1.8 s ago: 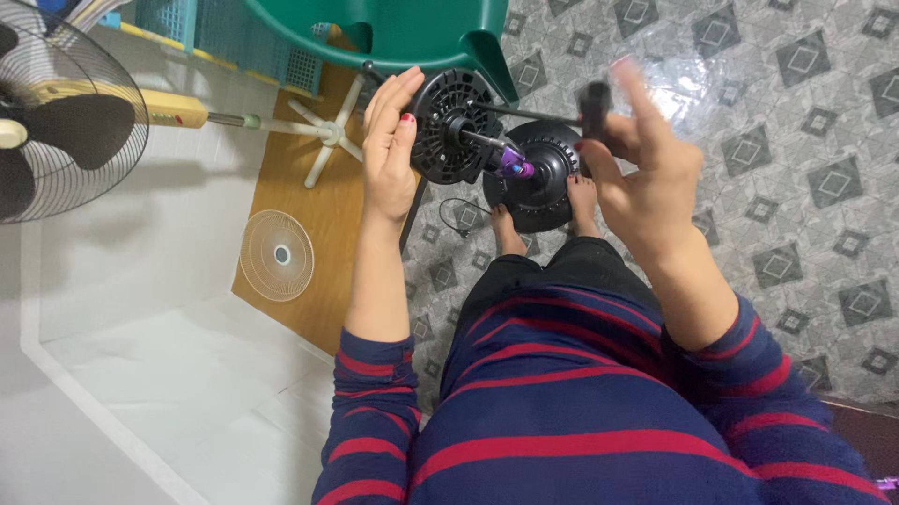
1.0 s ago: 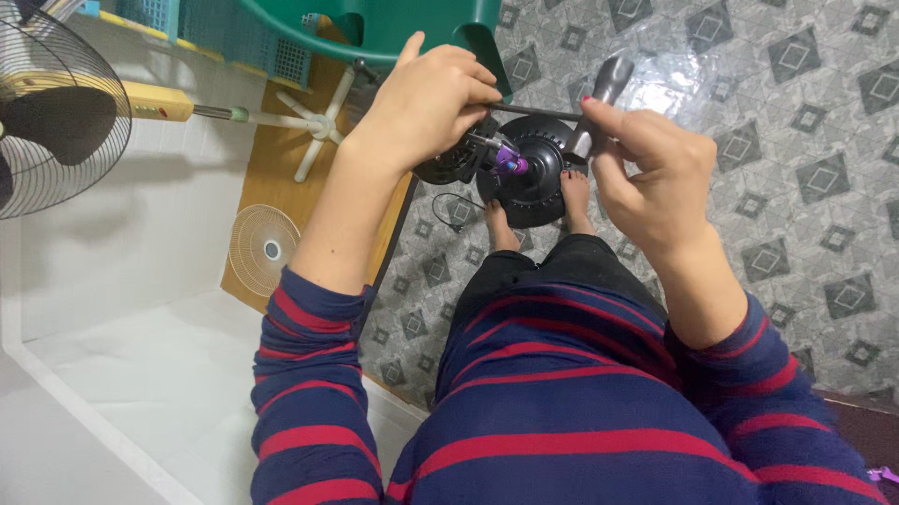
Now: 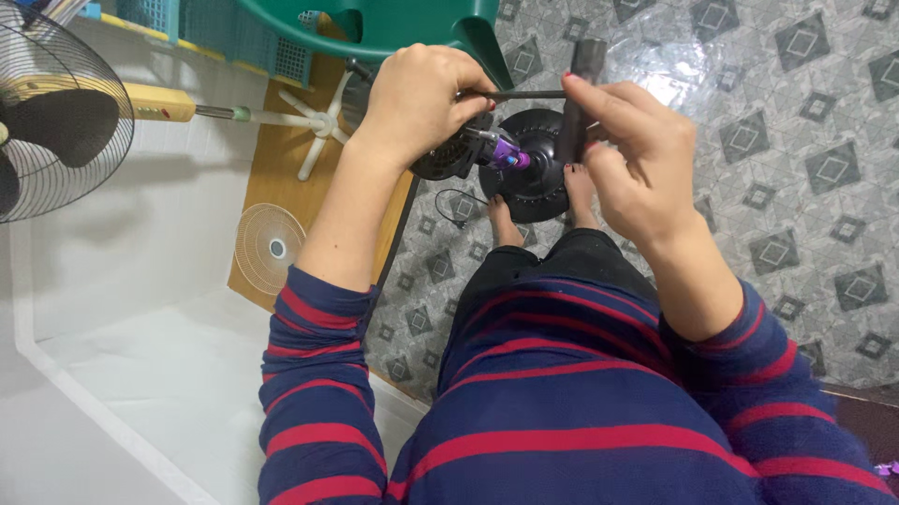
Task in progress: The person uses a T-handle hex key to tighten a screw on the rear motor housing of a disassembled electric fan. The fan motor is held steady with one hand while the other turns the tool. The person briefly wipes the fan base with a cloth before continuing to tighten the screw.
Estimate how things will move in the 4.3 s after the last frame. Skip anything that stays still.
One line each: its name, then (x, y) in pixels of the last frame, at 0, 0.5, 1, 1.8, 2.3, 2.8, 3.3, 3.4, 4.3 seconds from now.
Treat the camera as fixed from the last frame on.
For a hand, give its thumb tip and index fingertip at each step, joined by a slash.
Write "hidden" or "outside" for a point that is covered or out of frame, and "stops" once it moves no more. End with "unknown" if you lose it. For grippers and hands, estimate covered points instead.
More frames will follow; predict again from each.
left hand: (490, 105)/(486, 92) (480, 110)/(482, 93) (464, 110)/(486, 76) (438, 62)/(468, 44) (443, 83)/(482, 77) (495, 118)/(512, 103) (506, 114)/(508, 102) stops
right hand: (583, 138)/(569, 81) (579, 125)/(571, 93) (568, 125)/(572, 89) (575, 132)/(566, 115) (578, 126)/(574, 100) (593, 115)/(568, 95) (581, 119)/(604, 63) (588, 122)/(584, 90) (597, 118)/(593, 89)

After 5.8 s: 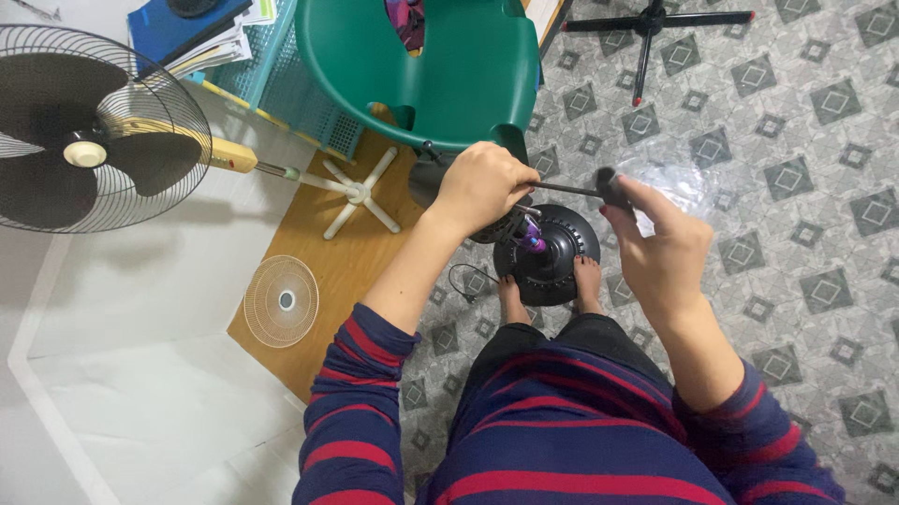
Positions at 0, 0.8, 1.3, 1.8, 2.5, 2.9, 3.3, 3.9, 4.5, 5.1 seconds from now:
left hand: (532, 193)/(533, 181) (530, 195)/(533, 182) (529, 195)/(532, 183) (530, 192)/(535, 181) (530, 191)/(533, 181) (528, 189)/(533, 180) (530, 188)/(535, 179) (530, 189)/(534, 179) (533, 189)/(535, 181) (452, 147)/(438, 119)
right hand: (607, 204)/(619, 179) (607, 214)/(629, 179) (602, 215)/(603, 203) (612, 213)/(610, 185) (607, 218)/(602, 192) (606, 209)/(625, 171) (617, 208)/(618, 177) (605, 211)/(616, 183) (606, 208)/(609, 200) (601, 214)/(600, 191)

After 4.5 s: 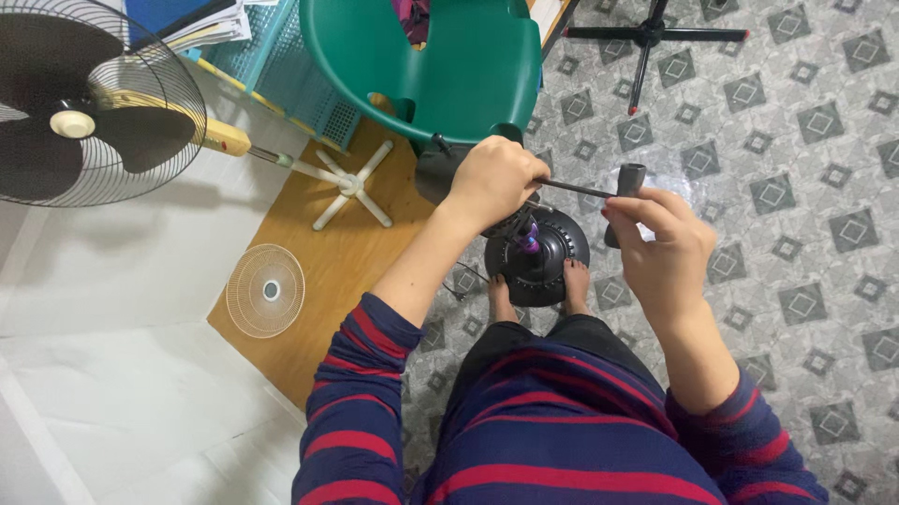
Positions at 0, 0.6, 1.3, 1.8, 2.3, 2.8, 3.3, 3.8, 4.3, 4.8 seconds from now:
left hand: (537, 187)/(539, 180) (463, 140)/(450, 110) (581, 192)/(588, 198) (586, 194)/(596, 183) (589, 186)/(595, 180) (585, 186)/(592, 172) (591, 180)/(591, 180) (585, 187)/(591, 171) (577, 178)/(586, 174) (579, 180)/(590, 166)
right hand: (612, 209)/(616, 201) (606, 214)/(609, 192) (618, 211)/(601, 200) (624, 213)/(614, 193) (609, 205)/(624, 169) (614, 201)/(622, 179) (640, 201)/(657, 159) (640, 201)/(642, 169) (611, 207)/(606, 181) (619, 205)/(624, 177)

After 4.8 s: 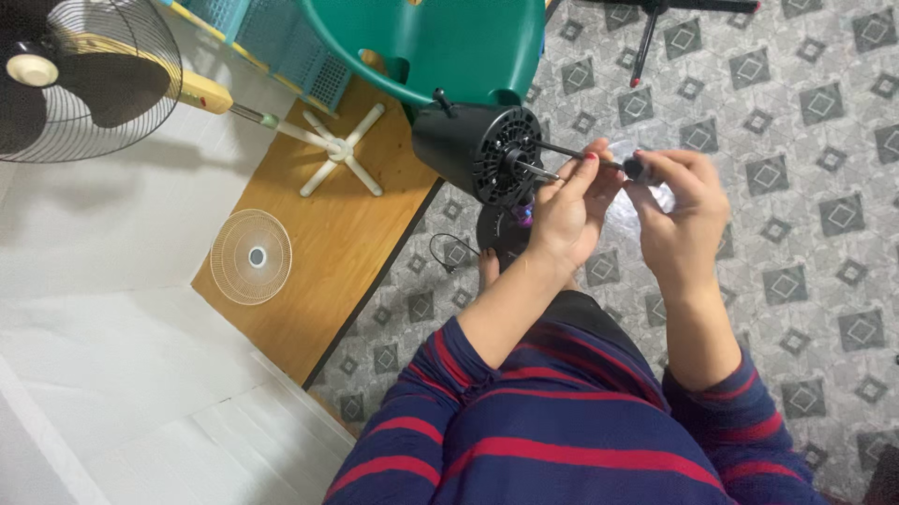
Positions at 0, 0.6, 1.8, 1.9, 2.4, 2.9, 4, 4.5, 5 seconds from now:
black T-handle hex key: (610, 164) (612, 164) (528, 194) (509, 192) (464, 171) (461, 169) (644, 196) (594, 164) (589, 163)
left hand: (591, 161)/(602, 147) (587, 162)/(594, 143) (533, 209)/(552, 206) (515, 204)/(531, 199) (470, 175)/(481, 163) (468, 175)/(479, 163) (554, 194)/(563, 171) (481, 162)/(520, 140) (486, 162)/(519, 142)
right hand: (635, 189)/(644, 160) (638, 187)/(640, 163) (551, 147)/(554, 135) (539, 136)/(541, 122) (525, 133)/(531, 126) (529, 132)/(533, 127) (638, 208)/(659, 193) (589, 166)/(595, 168) (585, 166)/(591, 167)

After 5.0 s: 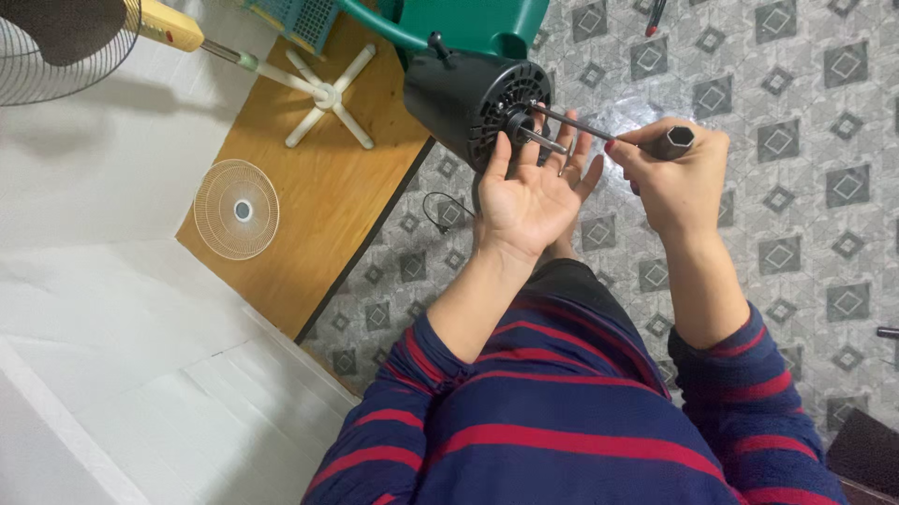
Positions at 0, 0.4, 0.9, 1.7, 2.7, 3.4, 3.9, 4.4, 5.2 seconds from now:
black T-handle hex key: (618, 140) (626, 140) (624, 140) (610, 152) (645, 131) stops
left hand: (500, 133)/(540, 111) (502, 133)/(543, 109) (503, 132)/(543, 108) (601, 141)/(602, 140) (604, 125)/(614, 104) (602, 122)/(615, 100) (597, 120)/(614, 97) stops
right hand: (613, 144)/(619, 146) (619, 143)/(626, 145) (619, 141)/(626, 143) (613, 159)/(622, 153) (666, 155)/(692, 117) (667, 162)/(681, 130) (666, 156)/(674, 126) (687, 138)/(704, 108) (657, 168)/(666, 136)

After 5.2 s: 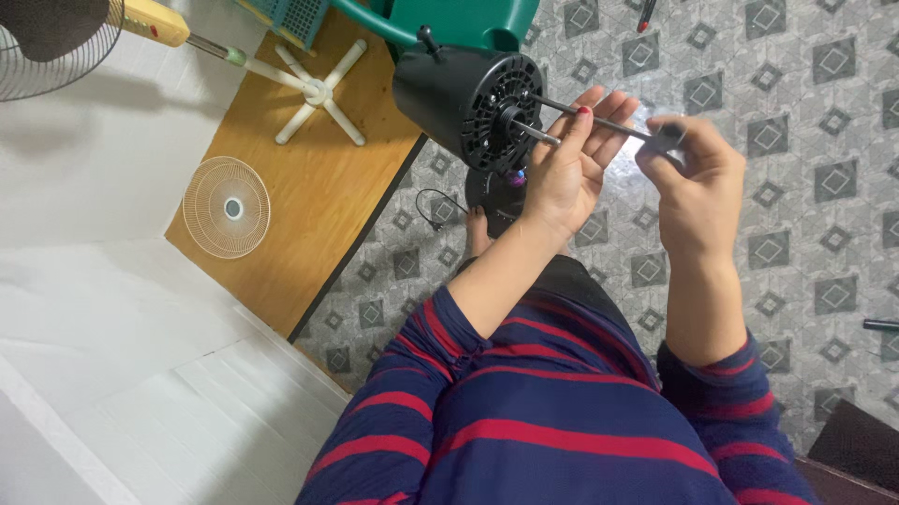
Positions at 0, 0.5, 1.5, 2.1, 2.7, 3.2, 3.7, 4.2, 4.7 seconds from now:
black T-handle hex key: (632, 132) (630, 131) (626, 137) (620, 147) (583, 178) (445, 160) (448, 158) (453, 160) (448, 165)
left hand: (583, 114)/(602, 93) (581, 111)/(601, 92) (573, 112)/(596, 94) (569, 117)/(592, 101) (577, 196)/(593, 190) (451, 161)/(464, 144) (455, 148)/(457, 114) (467, 142)/(463, 110) (463, 141)/(457, 108)
right hand: (646, 163)/(655, 130) (720, 135)/(670, 120) (688, 164)/(673, 133) (663, 195)/(632, 179) (630, 126)/(629, 114) (534, 94)/(539, 88) (536, 93)/(540, 93) (540, 94)/(546, 97) (548, 95)/(549, 96)

